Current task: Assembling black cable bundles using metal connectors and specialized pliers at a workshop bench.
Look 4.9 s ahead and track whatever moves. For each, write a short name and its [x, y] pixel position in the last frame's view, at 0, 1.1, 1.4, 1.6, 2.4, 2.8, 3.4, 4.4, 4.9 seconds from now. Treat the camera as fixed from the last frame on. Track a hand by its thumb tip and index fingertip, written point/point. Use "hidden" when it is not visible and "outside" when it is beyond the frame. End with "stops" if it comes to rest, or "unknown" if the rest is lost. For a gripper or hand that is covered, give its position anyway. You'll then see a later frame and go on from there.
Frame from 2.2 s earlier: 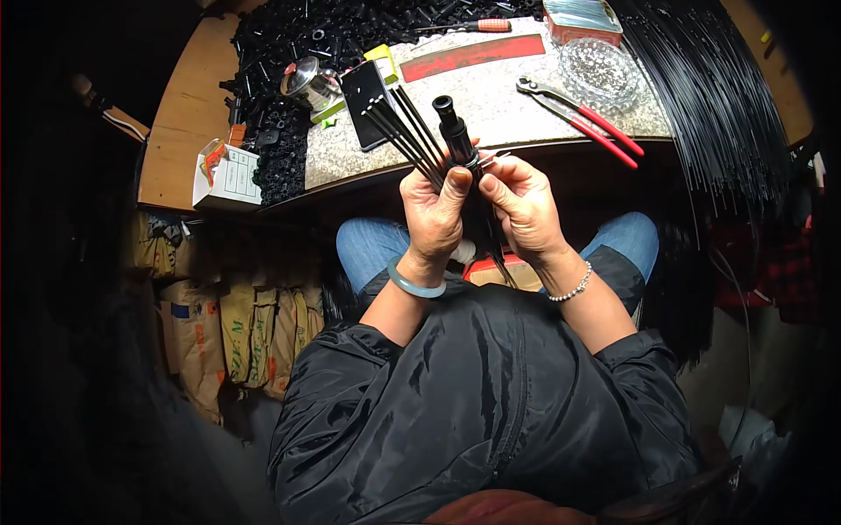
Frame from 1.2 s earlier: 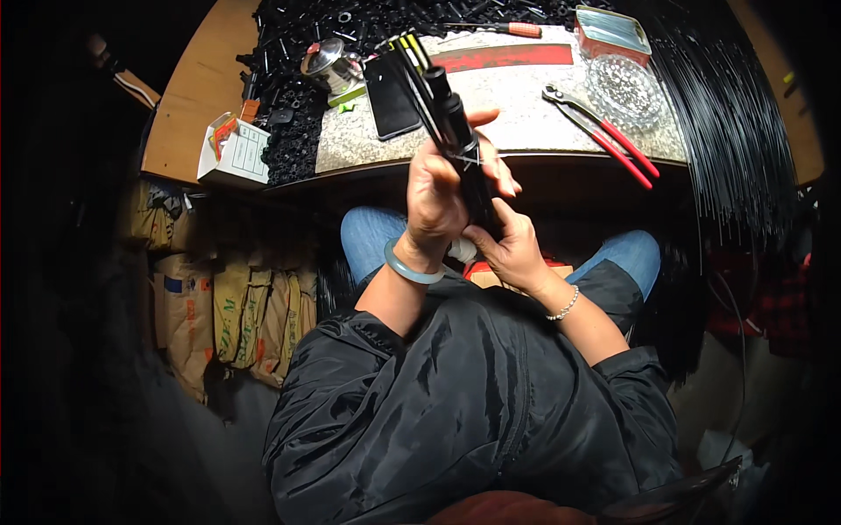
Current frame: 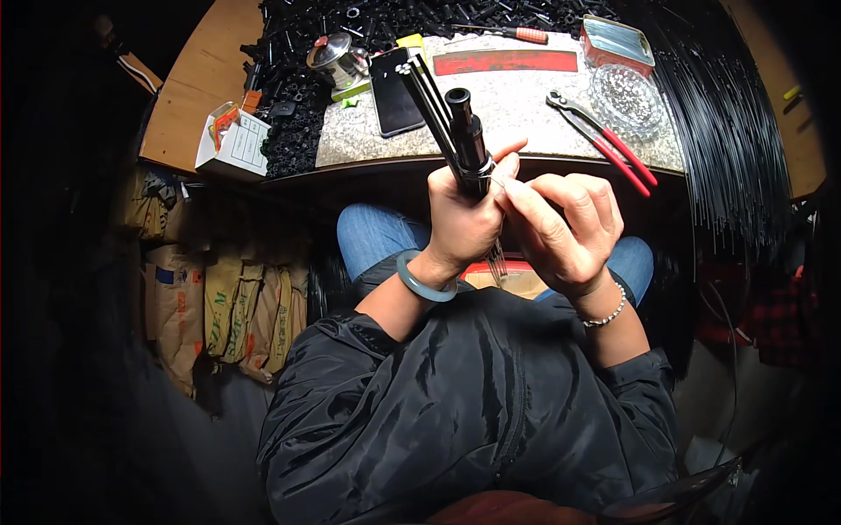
black rod bundle with central tube: [473, 171] [437, 152] [441, 146] [442, 148] [451, 176] [453, 177] [449, 171] [448, 174] [445, 166]
red-handled pliers: [601, 135] [586, 153] [562, 179] [552, 187] [535, 242] [532, 252] [531, 228] [534, 225] [541, 206]
left hand: [513, 159]/[522, 143] [478, 141]/[489, 122] [477, 140]/[488, 125] [481, 140]/[489, 126] [492, 172]/[505, 144] [492, 176]/[508, 148] [492, 165]/[505, 143] [496, 165]/[504, 139] [491, 158]/[494, 135]
right hand: [522, 203]/[518, 184] [601, 202]/[609, 179] [597, 222]/[604, 198] [592, 221]/[602, 204] [574, 320]/[559, 281] [569, 332]/[541, 284] [559, 281]/[549, 214] [561, 267]/[566, 256] [595, 241]/[591, 209]

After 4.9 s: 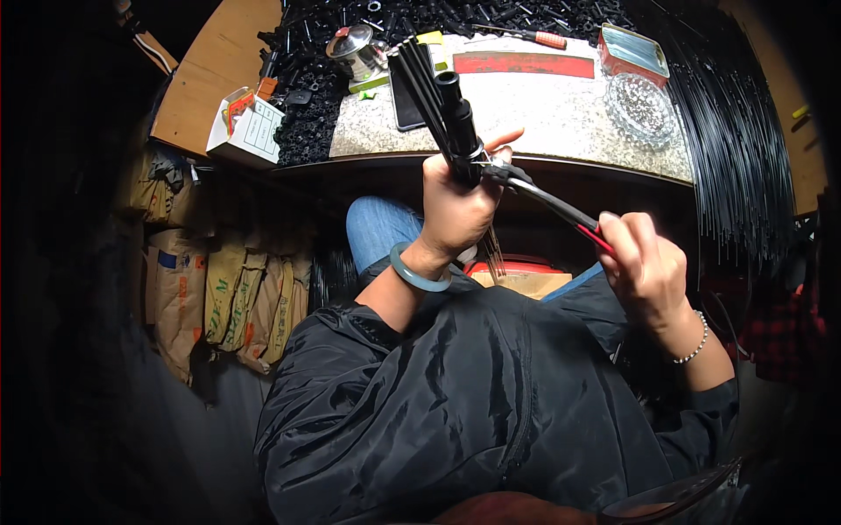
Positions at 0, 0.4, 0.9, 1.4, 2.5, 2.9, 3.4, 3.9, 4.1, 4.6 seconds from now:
black rod bundle with central tube: [465, 161] [466, 170] [481, 171] [480, 166] [508, 188] [510, 187] [462, 163] [480, 160] [481, 161] [474, 169]
red-handled pliers: [557, 206] [553, 235] [560, 235] [571, 214] [564, 124] [563, 128] [585, 194] [586, 199] [585, 206] [563, 227]
left hand: [511, 156]/[514, 135] [513, 170]/[517, 136] [521, 174]/[534, 154] [513, 165]/[528, 148] [541, 203]/[549, 159] [552, 195]/[565, 175] [496, 151]/[502, 130] [510, 156]/[521, 135] [513, 158]/[525, 142] [519, 161]/[529, 143]
right hand: [607, 244]/[606, 212] [593, 297]/[594, 234] [587, 280]/[583, 268] [603, 257]/[620, 214] [523, 216]/[529, 203] [524, 212]/[533, 190] [600, 238]/[608, 219] [616, 232]/[636, 227] [613, 248]/[641, 253] [583, 272]/[594, 221]

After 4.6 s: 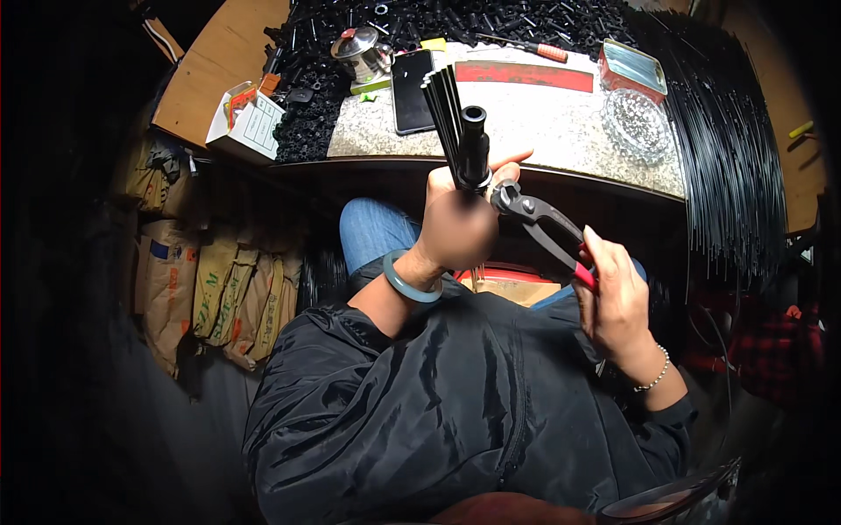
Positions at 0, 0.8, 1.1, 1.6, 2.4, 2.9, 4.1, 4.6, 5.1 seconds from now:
black rod bundle with central tube: [470, 176] [485, 180] [491, 186] [474, 180] [487, 176] [511, 182] [497, 189] stops
red-handled pliers: [555, 236] [546, 237] [551, 237] [628, 120] [624, 114] [552, 238] [532, 277] [524, 279] [520, 267]
left hand: [515, 170]/[526, 154] [524, 176]/[538, 159] [526, 178]/[537, 160] [517, 166]/[526, 150] [530, 171]/[539, 153] [546, 183]/[553, 162] [539, 185]/[552, 168] [540, 198]/[549, 171] [534, 203]/[547, 169]
right hand: [572, 281]/[584, 232] [569, 284]/[558, 232] [563, 274]/[548, 271] [653, 148]/[651, 137] [646, 133]/[643, 129] [547, 196]/[556, 173] [512, 222]/[532, 196] [504, 217]/[526, 193] [505, 213]/[521, 192]

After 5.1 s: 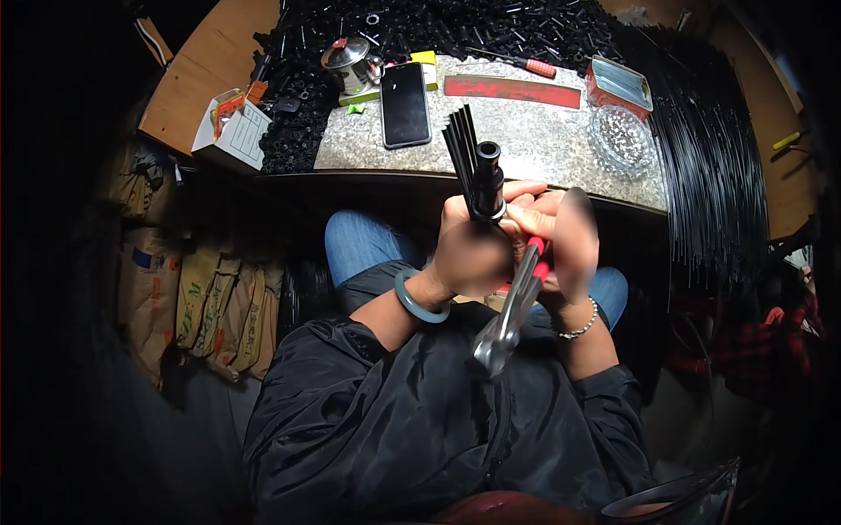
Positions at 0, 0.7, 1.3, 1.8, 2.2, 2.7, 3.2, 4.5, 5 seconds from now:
black rod bundle with central tube: [486, 207] [470, 186] [475, 195] [484, 204] [404, 165] [415, 216] hidden hidden hidden
red-handled pliers: [520, 291] [540, 241] [545, 243] [556, 247] [562, 168] [583, 175] stops
wired bundle of thin black ribs: hidden hidden hidden hidden hidden hidden [607, 261] [539, 223] [542, 222]
left hand: [524, 221]/[537, 189] [506, 179]/[521, 166] [505, 203]/[523, 193] [518, 203]/[527, 193] [442, 126]/[470, 109] [367, 169]/[407, 178] [374, 164]/[372, 154] [556, 113]/[577, 96] [555, 117]/[576, 107]
right hand: [497, 233]/[513, 213] [551, 280]/[535, 242] [550, 279]/[556, 273] [568, 278]/[584, 281] [575, 199]/[582, 169] [520, 343]/[516, 270] [552, 259]/[550, 268] [523, 244]/[514, 238] unknown

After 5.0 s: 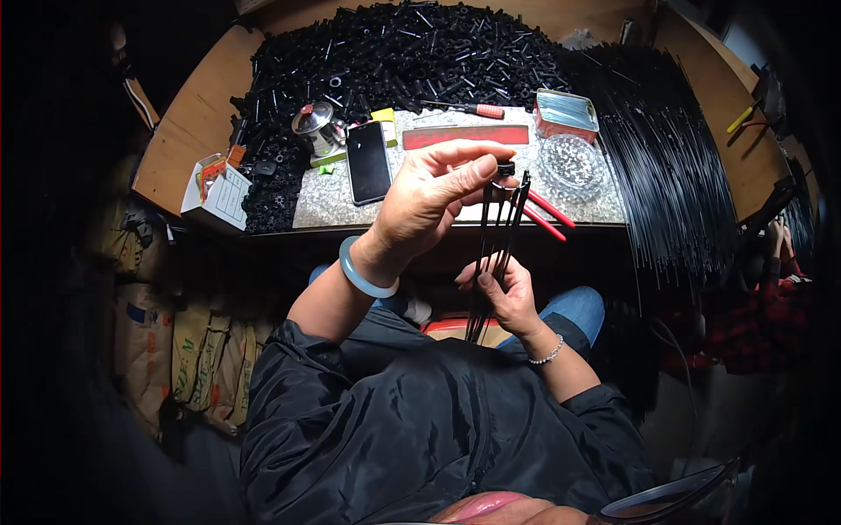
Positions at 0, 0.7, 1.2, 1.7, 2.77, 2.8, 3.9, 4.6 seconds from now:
wired bundle of thin black ribs: [495, 255] [495, 253] [502, 236] [495, 250] [496, 272] [496, 272] [472, 206] [442, 239]
black plastic ring connector: [505, 168] [507, 182] [508, 193] [513, 196] [500, 191] [500, 192] [474, 183] [444, 216]
left hand: [482, 163]/[503, 149] [498, 198]/[512, 161] [505, 214]/[519, 178] [495, 215]/[507, 179] [503, 214]/[504, 169] [504, 215]/[506, 170] [504, 197]/[493, 124] [481, 203]/[489, 172]

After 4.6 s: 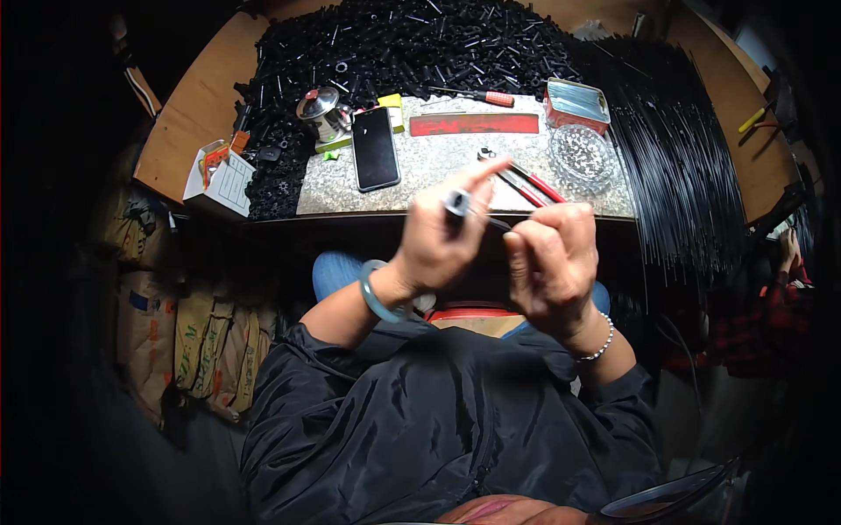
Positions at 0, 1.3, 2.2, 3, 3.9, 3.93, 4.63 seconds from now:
red-handled pliers: [526, 184] [530, 215] [516, 273] [524, 258] [570, 153] stops
wired bundle of thin black ribs: [453, 228] [432, 261] [451, 218] [461, 226] [441, 233] [442, 231] [459, 233]
black plastic ring connector: [456, 205] [437, 163] [453, 205] [463, 208] [440, 214] [442, 213] [460, 213]
left hand: [495, 193]/[503, 161] [461, 150]/[475, 141] [485, 193]/[502, 169] [491, 196]/[507, 171] [478, 197]/[491, 178] [478, 197]/[490, 178] [497, 197]/[509, 181]
right hand: [513, 228]/[524, 223] [553, 247]/[566, 229] [538, 354]/[515, 314] [543, 293]/[527, 256] [599, 171]/[603, 167] [601, 170]/[602, 166] [590, 169]/[601, 165]

